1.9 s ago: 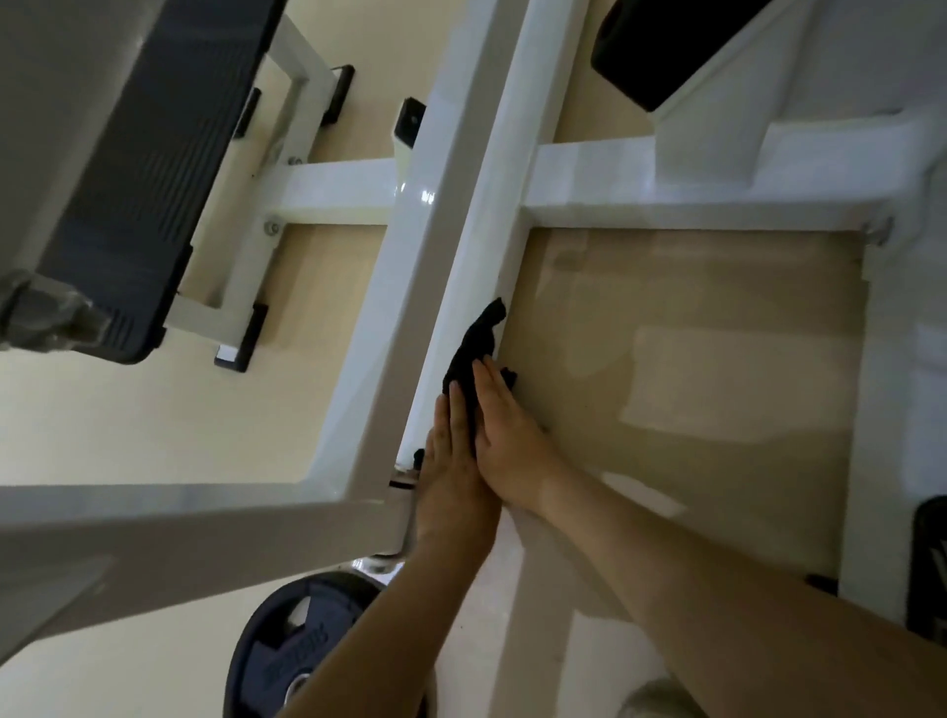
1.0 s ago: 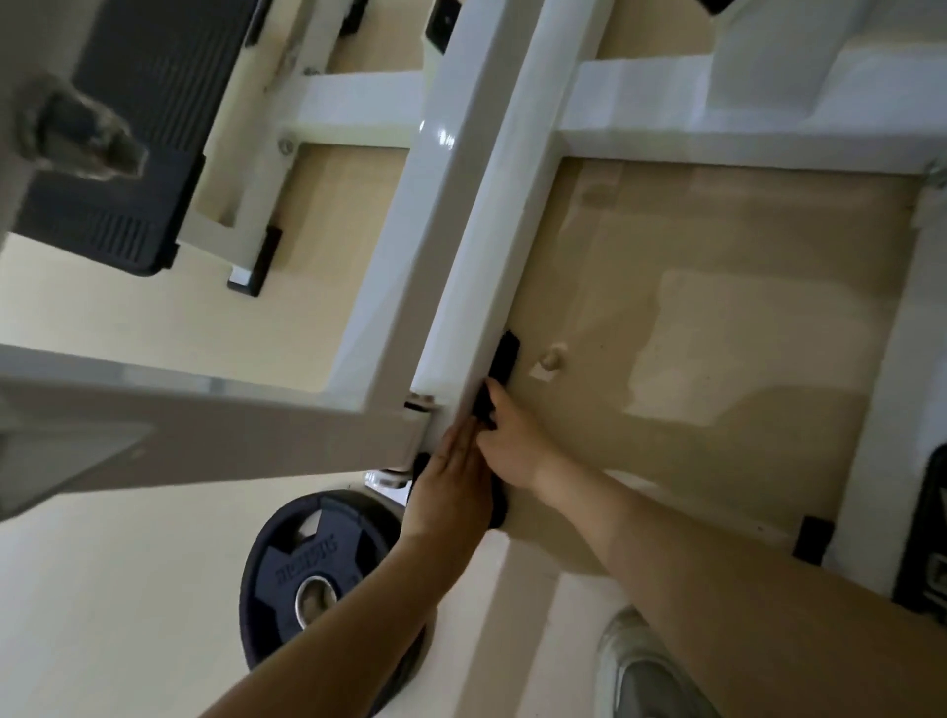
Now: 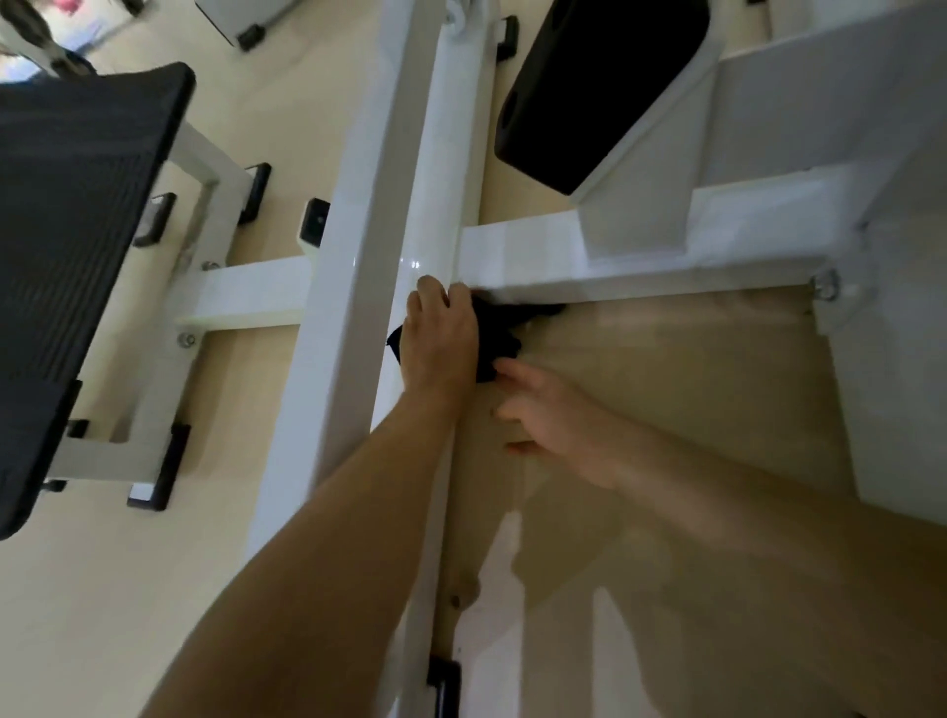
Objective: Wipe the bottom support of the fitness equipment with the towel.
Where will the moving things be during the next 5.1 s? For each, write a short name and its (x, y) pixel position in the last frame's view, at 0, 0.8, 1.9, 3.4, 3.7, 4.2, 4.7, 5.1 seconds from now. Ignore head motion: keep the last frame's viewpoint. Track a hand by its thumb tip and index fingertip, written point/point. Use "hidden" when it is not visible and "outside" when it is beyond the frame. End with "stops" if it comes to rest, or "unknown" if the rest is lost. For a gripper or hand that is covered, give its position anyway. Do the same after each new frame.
black towel: (488, 332) (478, 281) (513, 231) (628, 278) (670, 279) (650, 196) (584, 249) (564, 225)
left hand: (438, 330)/(448, 320) (478, 281)/(465, 254) (608, 290)/(561, 207) (596, 276)/(602, 267) (635, 273)/(637, 277) (632, 177)/(624, 148) (557, 256)/(572, 240) (545, 237)/(538, 212)
right hand: (496, 405)/(488, 352) (506, 330)/(501, 255) (625, 304)/(613, 258) (668, 307)/(662, 312) (704, 290)/(708, 293) (648, 210)/(660, 188) (619, 241)/(621, 227) (593, 215)/(584, 212)

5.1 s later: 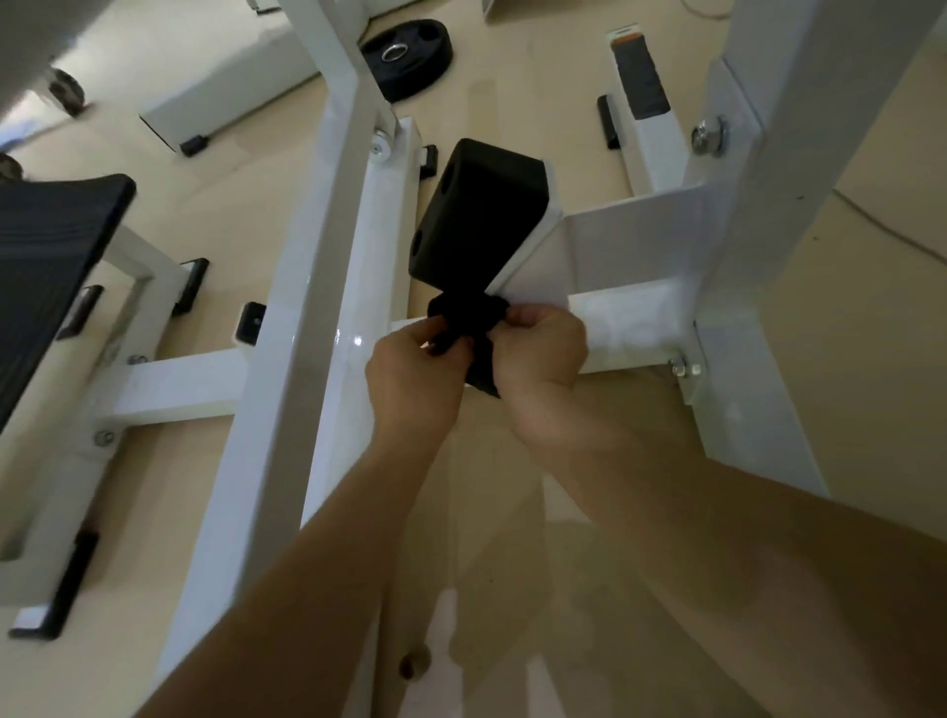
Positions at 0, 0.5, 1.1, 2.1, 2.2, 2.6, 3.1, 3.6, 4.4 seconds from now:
black towel: (473, 326) (530, 340) (501, 210) (641, 275) (660, 263) (657, 186) (607, 244) (621, 234) (597, 332)
left hand: (458, 337)/(452, 316) (508, 270)/(499, 293) (501, 221)/(490, 169) (608, 228)/(605, 225) (611, 225)/(618, 223) (652, 191)/(616, 237) (576, 220)/(588, 210) (636, 318)/(631, 313) (585, 356)/(569, 320)
right hand: (496, 317)/(490, 314) (538, 268)/(531, 275) (515, 169)/(496, 152) (661, 316)/(634, 301) (630, 309)/(615, 308) (625, 212)/(594, 235) (579, 261)/(561, 283) (647, 337)/(672, 370) (612, 392)/(612, 360)

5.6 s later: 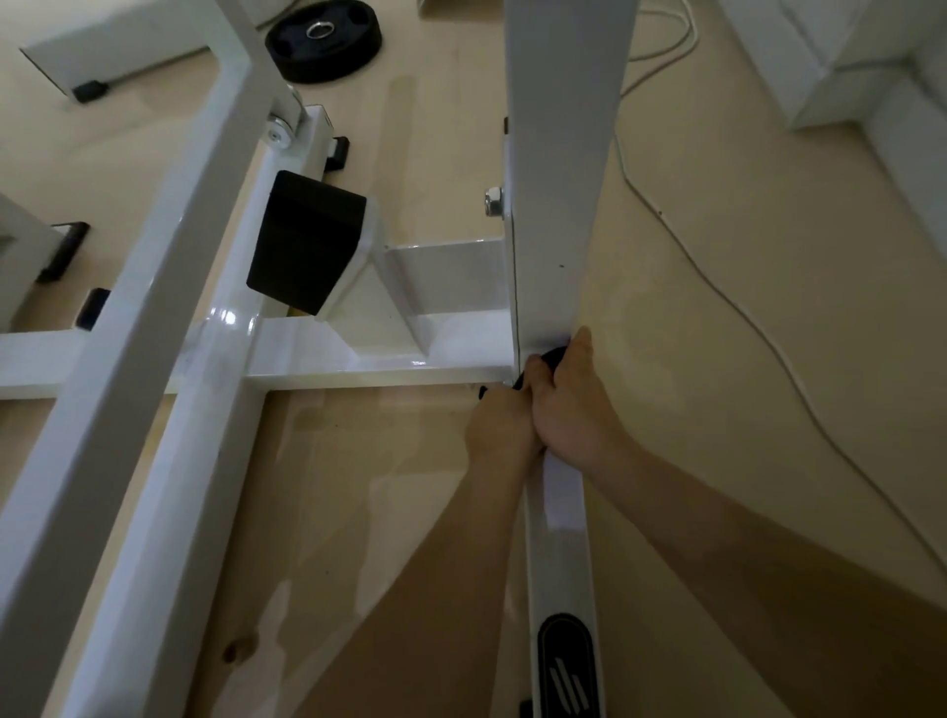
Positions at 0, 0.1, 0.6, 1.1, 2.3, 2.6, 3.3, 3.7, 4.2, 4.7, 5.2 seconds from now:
black towel: (542, 364) (544, 373) (549, 363) (564, 401) (552, 485) (558, 480) (543, 410) (540, 371) (542, 270) (540, 181) outside
left hand: (530, 388)/(525, 396) (533, 403)/(521, 408) (568, 432)/(559, 376) (552, 400)/(526, 387) (540, 472)/(554, 482) (551, 472)/(559, 512) (535, 424)/(510, 386) (517, 356)/(527, 356) (520, 240)/(516, 146) (489, 231)/(516, 117) outside
right hand: (534, 355)/(565, 330) (549, 372)/(562, 354) (566, 396)/(550, 361) (574, 386)/(578, 372) (571, 463)/(546, 485) (574, 455)/(544, 475) (556, 414)/(549, 400) (576, 344)/(560, 361) (558, 289)/(565, 261) (473, 139)/(576, 27) outside

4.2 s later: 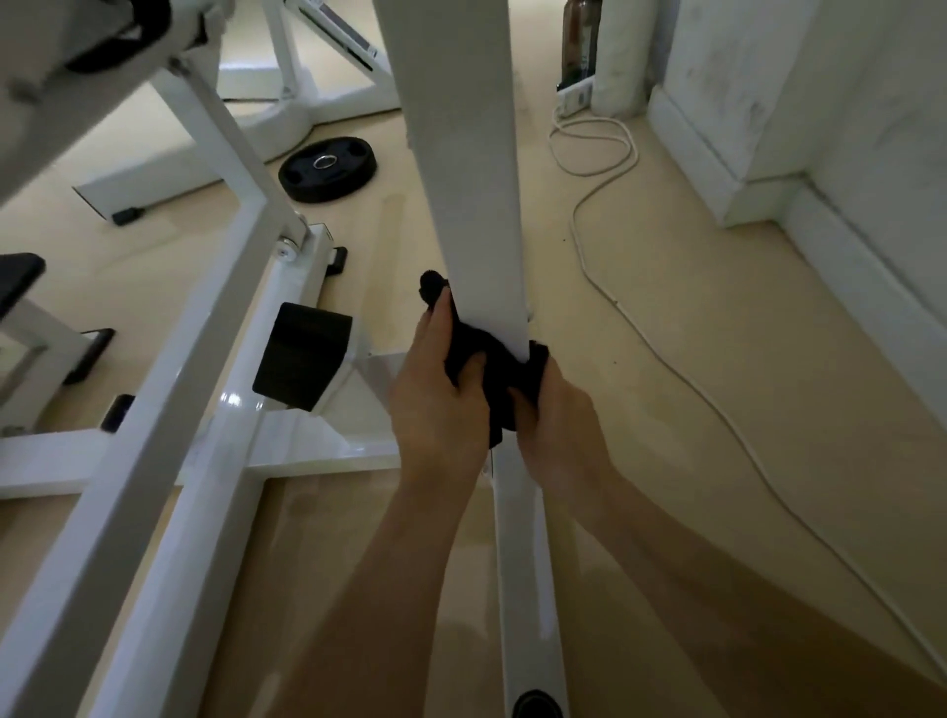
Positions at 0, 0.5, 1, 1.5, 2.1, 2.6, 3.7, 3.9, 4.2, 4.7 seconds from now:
black towel: (494, 370) (478, 313) (449, 180) (447, 176) (445, 34) (511, 309) (534, 474) (532, 446) (520, 398) (526, 463)
left hand: (471, 351)/(463, 284) (442, 350)/(457, 269) (399, 161)/(398, 9) (417, 178)/(417, 65) outside (485, 261)/(440, 284) (517, 477)/(511, 477) (532, 470)/(545, 455) (543, 475)/(520, 442) (518, 481)/(508, 449)
right hand: (511, 384)/(517, 359) (423, 290)/(495, 210) (390, 93)/(453, 51) (397, 105)/(465, 18) outside (519, 212)/(503, 273) (545, 430)/(540, 439) (533, 422)/(526, 411) (538, 358)/(524, 353) (543, 415)/(536, 403)

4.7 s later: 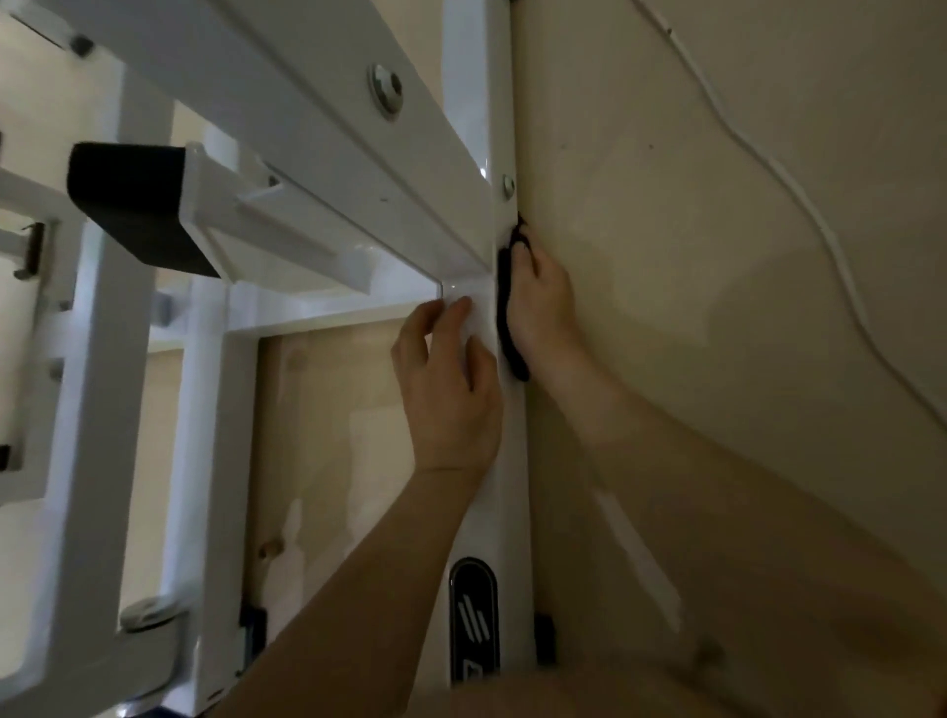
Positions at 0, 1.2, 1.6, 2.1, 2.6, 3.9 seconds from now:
black towel: (507, 308) (430, 197) (375, 146) outside hidden hidden
left hand: (470, 340)/(462, 300) (371, 133)/(378, 118) (193, 32)/outside unknown
right hand: (523, 245)/(523, 226) (436, 83)/(402, 89) outside/(303, 10) outside unknown

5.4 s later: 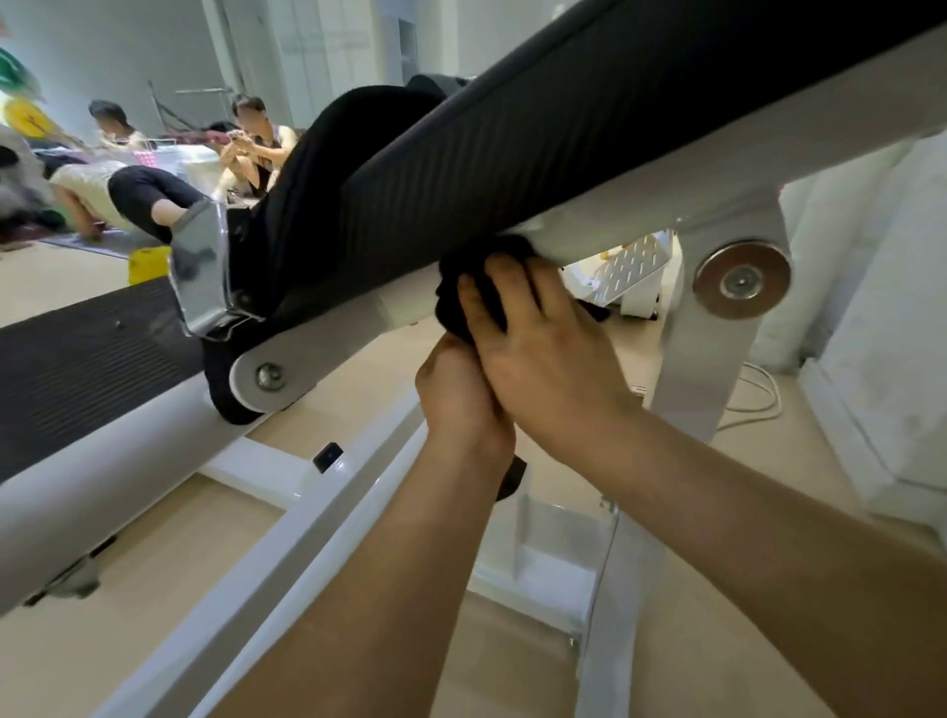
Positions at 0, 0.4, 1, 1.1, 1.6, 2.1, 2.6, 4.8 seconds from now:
black towel: hidden (394, 298) (738, 163) (776, 144) (892, 138) (940, 126) (733, 437) (631, 713)

